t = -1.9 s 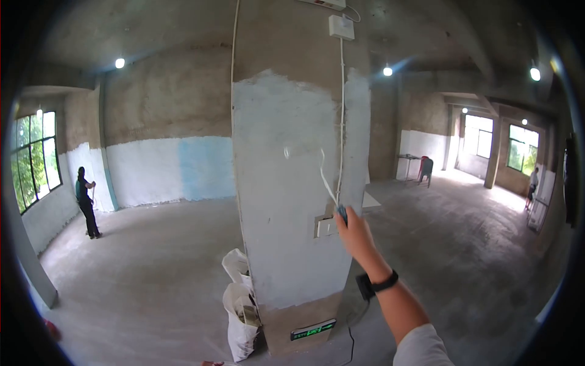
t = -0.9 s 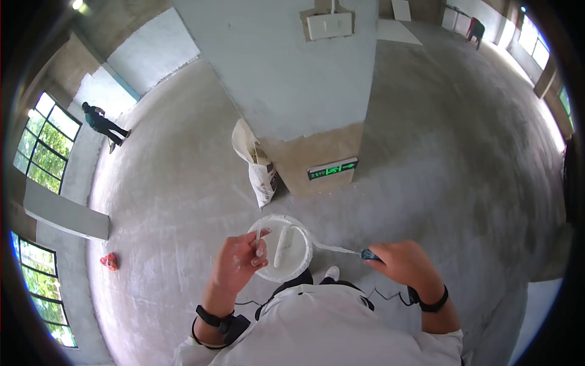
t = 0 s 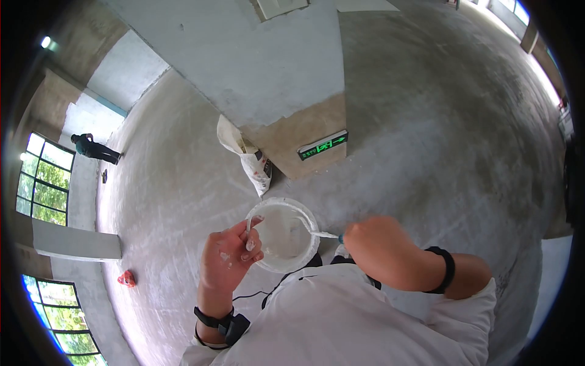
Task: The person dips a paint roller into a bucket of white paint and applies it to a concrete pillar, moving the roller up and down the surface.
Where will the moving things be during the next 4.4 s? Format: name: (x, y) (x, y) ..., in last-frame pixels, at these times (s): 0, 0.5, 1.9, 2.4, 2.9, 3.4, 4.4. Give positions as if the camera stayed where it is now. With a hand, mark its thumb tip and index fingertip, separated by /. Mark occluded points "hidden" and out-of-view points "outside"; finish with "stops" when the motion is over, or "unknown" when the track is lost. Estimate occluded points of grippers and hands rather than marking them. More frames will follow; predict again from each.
small paint roller with blue handle: (311, 231) (292, 227) (304, 233) (301, 239) (305, 239) (303, 239) (262, 218)
white plastic paint bucket: (282, 235) (280, 238) (281, 240) (280, 245) (275, 245) (272, 247) (205, 231)
left hand: (228, 232)/(260, 220) (230, 230)/(264, 222) (223, 234)/(257, 221) (223, 236)/(255, 223) (222, 237)/(252, 223) (220, 239)/(249, 225) (176, 216)/(197, 202)
right hand: (366, 250)/(369, 253) (333, 241)/(347, 240) (358, 245)/(365, 236) (355, 251)/(360, 239) (353, 252)/(354, 237) (351, 252)/(350, 237) (306, 237)/(305, 222)

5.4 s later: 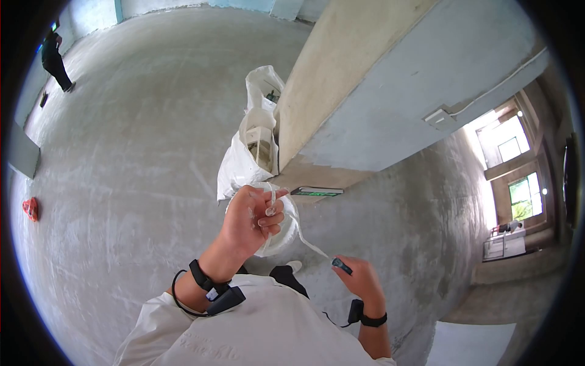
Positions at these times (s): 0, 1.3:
small paint roller with blue handle: (303, 240) (441, 146)
left hand: (261, 192)/(287, 195) (241, 177)/(267, 188)
right hand: (337, 269)/(338, 259) (446, 208)/(445, 205)

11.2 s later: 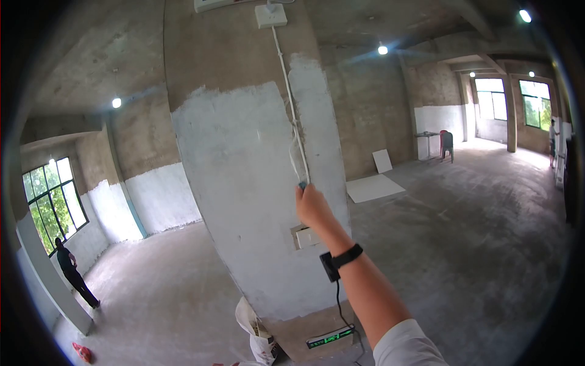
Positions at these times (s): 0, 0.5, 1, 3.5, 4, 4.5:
small paint roller with blue handle: (292, 156) (292, 154) (293, 153) hidden hidden (263, 102)

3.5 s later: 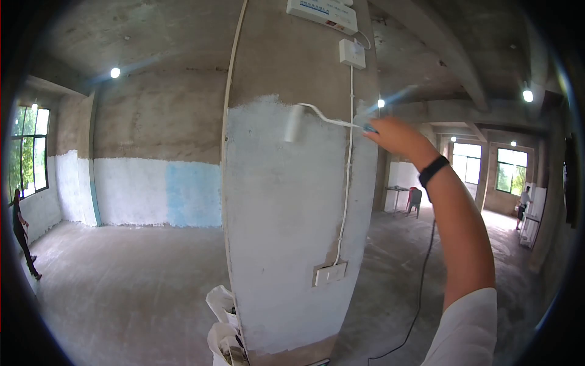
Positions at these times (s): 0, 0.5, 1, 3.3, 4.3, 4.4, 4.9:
small paint roller with blue handle: hidden hidden (346, 141) (344, 176) (319, 210) (313, 172) (303, 224)

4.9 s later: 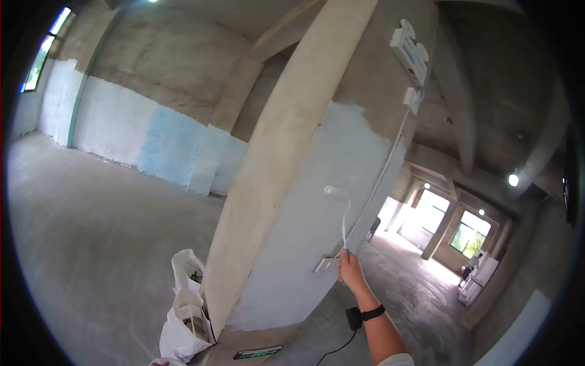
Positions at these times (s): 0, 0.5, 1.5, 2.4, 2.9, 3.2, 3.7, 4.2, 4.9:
small paint roller with blue handle: (345, 217) (363, 178) hidden (308, 255) (338, 207) (296, 274) (315, 243) (271, 312) (272, 307)
white plastic paint bucket: (166, 362) hidden hidden outside outside outside outside outside outside
right hand: (346, 247)/(342, 259) (361, 219)/(360, 235) unknown

